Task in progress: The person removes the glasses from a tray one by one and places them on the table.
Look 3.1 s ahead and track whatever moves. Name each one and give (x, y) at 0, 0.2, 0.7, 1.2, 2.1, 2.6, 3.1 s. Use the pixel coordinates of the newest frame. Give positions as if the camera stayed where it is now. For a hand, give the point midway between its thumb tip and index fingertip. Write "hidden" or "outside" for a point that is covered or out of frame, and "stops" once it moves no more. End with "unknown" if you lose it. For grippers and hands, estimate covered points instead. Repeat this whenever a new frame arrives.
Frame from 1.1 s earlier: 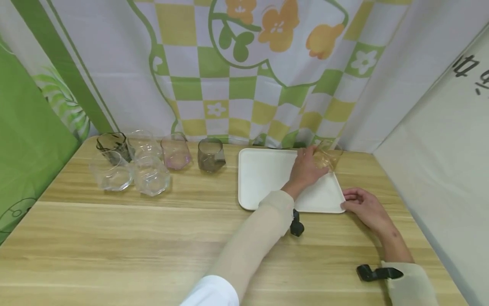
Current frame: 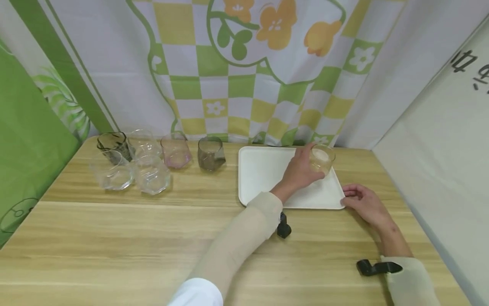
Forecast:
amber tinted glass: (322, 159) (320, 159) (304, 160) (282, 163) (242, 167) (217, 173) hidden
left hand: (321, 158) (319, 159) (305, 159) (283, 161) (248, 166) (222, 170) unknown

